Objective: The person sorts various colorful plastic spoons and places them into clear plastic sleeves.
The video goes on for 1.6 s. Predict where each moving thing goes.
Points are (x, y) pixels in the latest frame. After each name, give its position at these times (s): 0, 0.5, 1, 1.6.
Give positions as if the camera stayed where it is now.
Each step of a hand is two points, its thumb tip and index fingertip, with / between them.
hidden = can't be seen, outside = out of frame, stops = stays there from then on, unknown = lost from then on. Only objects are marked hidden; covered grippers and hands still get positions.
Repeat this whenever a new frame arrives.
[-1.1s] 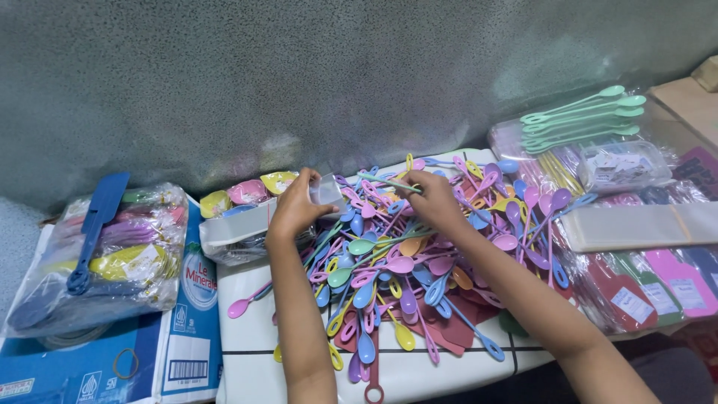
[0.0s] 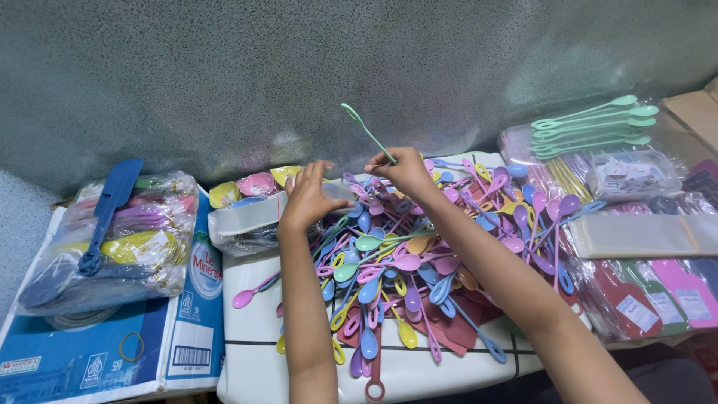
mint green plastic spoon: (374, 137) (435, 148) (474, 140) (501, 135)
stack of clear plastic sleeves: (276, 211) (289, 213) (328, 244) (322, 239)
single clear plastic sleeve: hidden (383, 181) (397, 179) (403, 177)
left hand: (351, 207)/(335, 169) (359, 188)/(354, 184) (342, 227)/(332, 199) (323, 212)/(320, 188)
right hand: (365, 173)/(367, 167) (415, 169)/(415, 163) (445, 153)/(446, 150) (463, 150)/(463, 148)

